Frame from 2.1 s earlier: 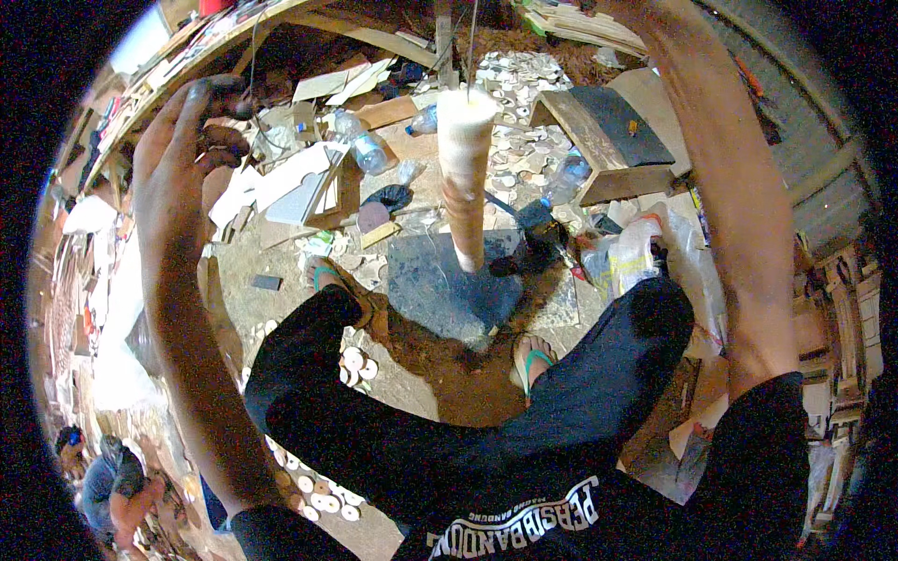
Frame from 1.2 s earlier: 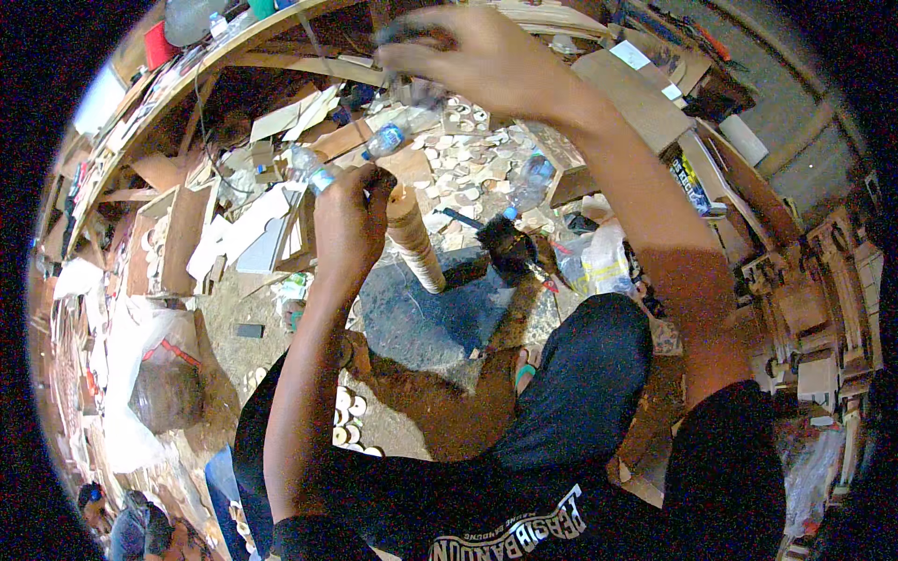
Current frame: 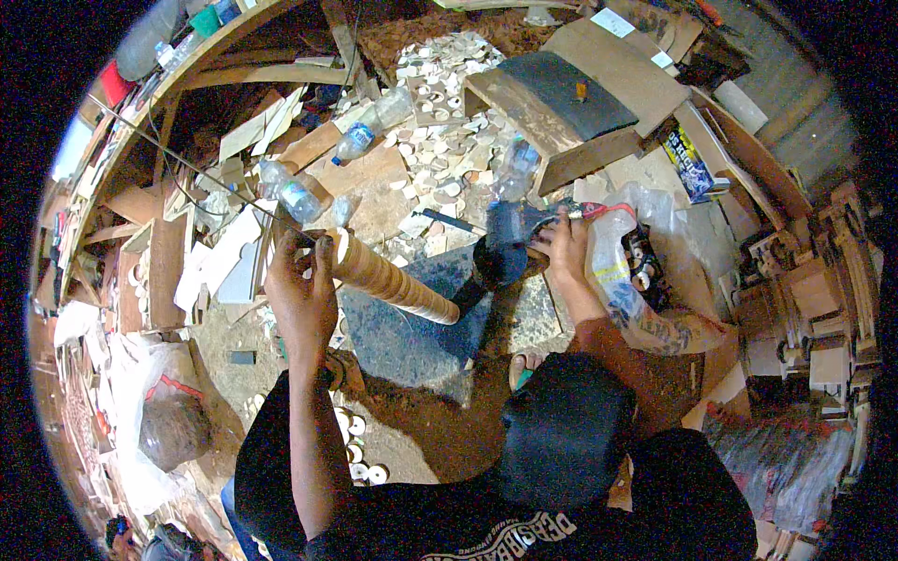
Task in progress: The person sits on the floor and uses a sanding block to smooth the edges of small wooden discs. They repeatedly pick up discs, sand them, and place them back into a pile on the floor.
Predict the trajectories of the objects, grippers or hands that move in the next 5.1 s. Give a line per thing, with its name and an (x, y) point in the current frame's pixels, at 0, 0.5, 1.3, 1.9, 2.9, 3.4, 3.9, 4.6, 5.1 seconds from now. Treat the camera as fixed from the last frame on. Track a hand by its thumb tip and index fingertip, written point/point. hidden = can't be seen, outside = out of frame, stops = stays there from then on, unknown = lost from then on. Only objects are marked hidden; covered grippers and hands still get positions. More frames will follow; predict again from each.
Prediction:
stack of wooden discs on a metal rod: (390, 282) (380, 283) (379, 282) (378, 275) (314, 255) (332, 277) (330, 263) (348, 285) (353, 285)
wide paintbrush with red-tipped handle: (540, 222) (517, 238) (538, 245) (546, 256) (417, 264) (419, 270) (412, 272) (478, 304) (482, 306)
left hand: (324, 240)/(320, 231) (310, 248)/(303, 239) (314, 245)/(305, 236) (308, 234)/(305, 230) (272, 234)/(271, 232) (269, 244)/(266, 251) (274, 239)/(269, 238) (261, 252)/(263, 256) (266, 255)/(261, 256)
right hand: (557, 207)/(552, 215) (512, 247)/(527, 249) (531, 243)/(537, 236) (549, 251)/(552, 260) (423, 283)/(424, 268) (422, 291)/(422, 275) (415, 288)/(413, 273) (469, 306)/(469, 296) (472, 307)/(474, 295)

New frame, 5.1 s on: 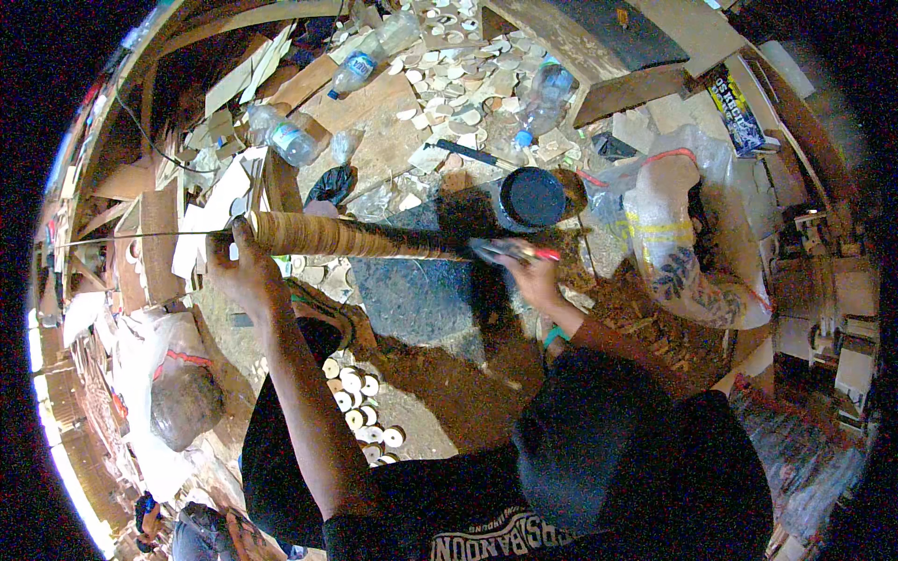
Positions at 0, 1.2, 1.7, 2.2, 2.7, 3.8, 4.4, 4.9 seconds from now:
wide paintbrush with red-tipped handle: (508, 251) (502, 246) (484, 246) (460, 242) (458, 245) (506, 247) (498, 242) (443, 233)
left hand: (241, 218)/(237, 219) (246, 234)/(238, 222) (242, 236)/(244, 227) (241, 244)/(243, 240) (247, 242)/(248, 229) (236, 251)/(229, 250) stops
right hand: (497, 254)/(499, 239) (493, 252)/(496, 239) (479, 255)/(480, 240) (446, 252)/(448, 234) (453, 256)/(451, 238) (495, 249)/(498, 238) (489, 248)/(491, 236) (451, 255)/(452, 235)

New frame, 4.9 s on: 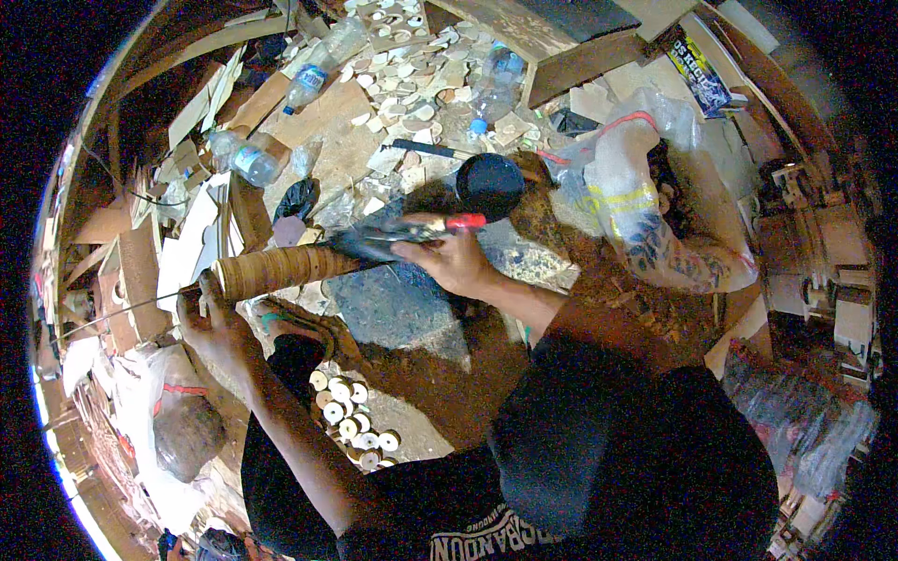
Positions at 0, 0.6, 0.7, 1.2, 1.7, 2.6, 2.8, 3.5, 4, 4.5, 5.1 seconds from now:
stack of wooden discs on a metal rod: (314, 264) (320, 268) (321, 268) (326, 266) (318, 262) (315, 261) (298, 261) (304, 255) (301, 257) (298, 254) (297, 248)
wide paintbrush with red-tipped handle: (404, 233) (453, 243) (493, 241) (521, 155) (491, 158) (446, 235) (394, 226) (433, 228) (392, 215) (365, 207) (395, 201)
left hand: (208, 279)/(202, 278) (206, 286)/(209, 289) (208, 291)/(209, 293) (209, 290)/(203, 289) (209, 283)/(197, 287) (209, 275)/(213, 279) (209, 270)/(212, 273) (212, 257)/(213, 257) (215, 256)/(217, 261) (219, 247)/(220, 255) (224, 249)/(221, 242)
right hand: (415, 254)/(414, 234) (449, 252)/(450, 238) (481, 245)/(483, 232) (508, 162)/(528, 168) (474, 167)/(474, 157) (434, 247)/(432, 228) (403, 250)/(400, 225) (412, 243)/(411, 219) (392, 238)/(392, 213) (369, 235)/(366, 206) (390, 219)/(386, 188)

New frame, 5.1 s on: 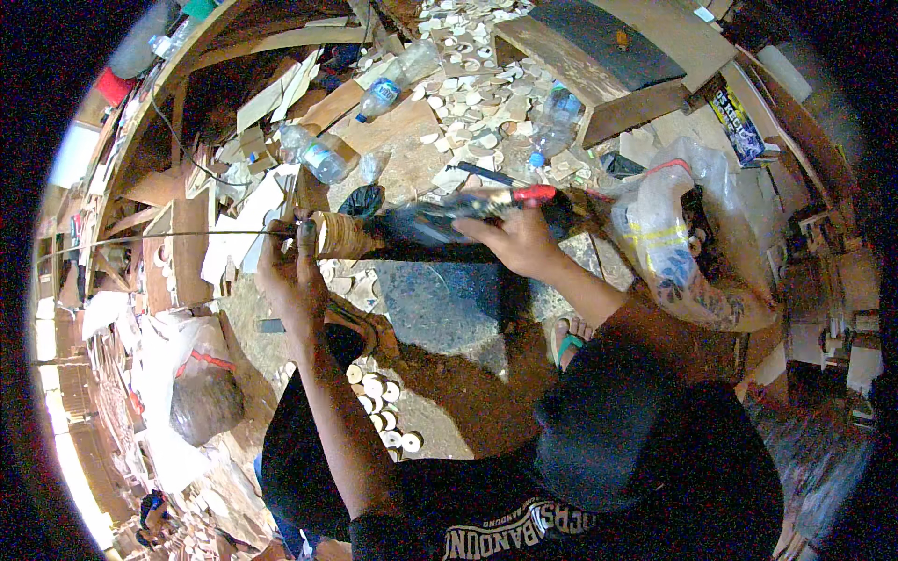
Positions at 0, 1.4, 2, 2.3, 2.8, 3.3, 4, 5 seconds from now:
stack of wooden discs on a metal rod: (373, 238) (381, 245) (396, 245) (402, 246) (382, 234) (377, 243) (392, 237) (391, 238)
wide paintbrush with red-tipped handle: (466, 213) (486, 241) (566, 209) (561, 190) (484, 191) (449, 206) (481, 225) (425, 195)
left hand: (306, 224)/(302, 218) (294, 225)/(295, 237) (294, 236)/(295, 244) (297, 237)/(295, 253) (309, 216)/(297, 223) (308, 216)/(300, 220) (320, 219)/(314, 212) (311, 212)/(306, 213)
right hand: (460, 227)/(458, 201) (463, 247)/(466, 226) (562, 214)/(564, 205) (559, 194)/(577, 201) (496, 204)/(495, 190) (454, 231)/(458, 211) (470, 234)/(471, 214) (435, 225)/(434, 197)

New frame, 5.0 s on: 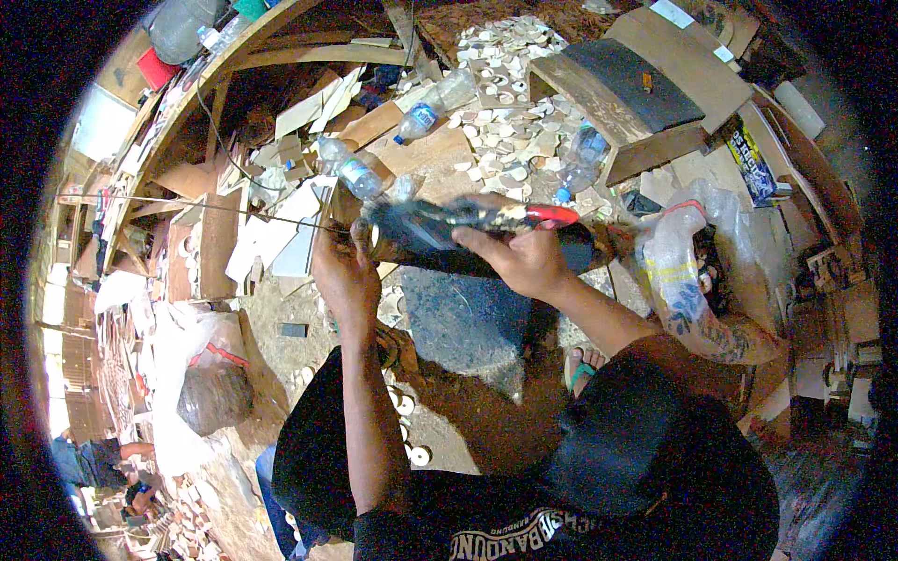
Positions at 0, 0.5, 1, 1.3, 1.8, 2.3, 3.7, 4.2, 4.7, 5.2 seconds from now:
stack of wooden discs on a metal rod: (428, 257) (437, 253) (420, 249) (430, 253) (434, 250) (435, 255) (428, 235) (429, 235) (449, 241) (422, 239)
wide paintbrush with red-tipped handle: (466, 220) (474, 209) (490, 242) (475, 225) (483, 215) (600, 232) (508, 217) (518, 220) (491, 171) (490, 226)
right hand: (472, 248)/(473, 222) (474, 237)/(478, 214) (490, 260)/(490, 237) (473, 254)/(473, 225) (476, 247)/(478, 220) (586, 232)/(589, 234) (498, 225)/(502, 211) (501, 212)/(505, 202) (491, 198)/(494, 186) (479, 235)/(483, 213)

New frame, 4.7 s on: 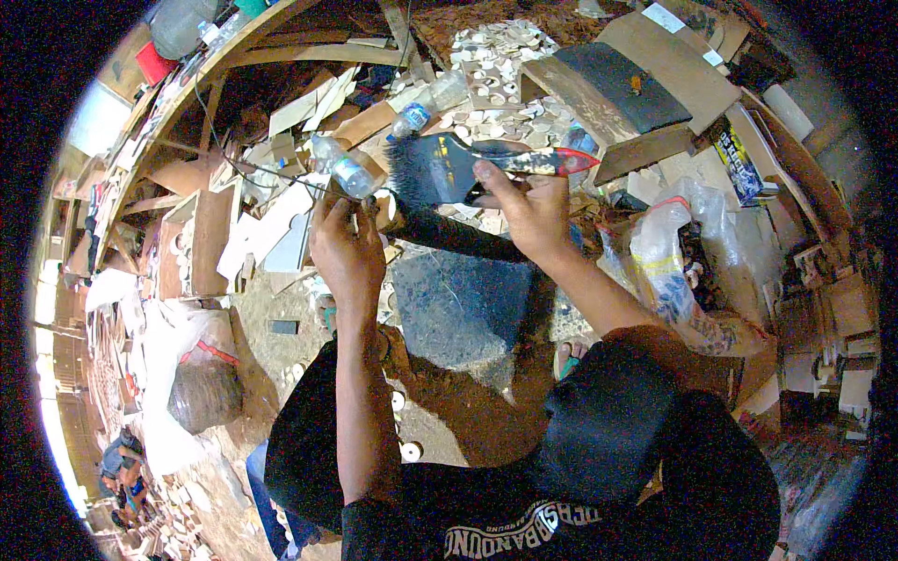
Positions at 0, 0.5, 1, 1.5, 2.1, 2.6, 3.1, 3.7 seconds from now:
stack of wooden discs on a metal rod: (442, 233) (416, 231) (420, 225) (442, 232) (429, 231) (424, 224) (429, 219) (433, 234)
wide paintbrush with red-tipped handle: (484, 165) (482, 219) (493, 245) (502, 194) (499, 245) (501, 250) (505, 224) (512, 217)
right hand: (483, 191)/(486, 180) (472, 227)/(476, 206) (474, 248)/(476, 226) (491, 214)/(496, 193) (480, 253)/(483, 230) (482, 251)/(486, 226) (485, 234)/(489, 207) (497, 227)/(500, 212)

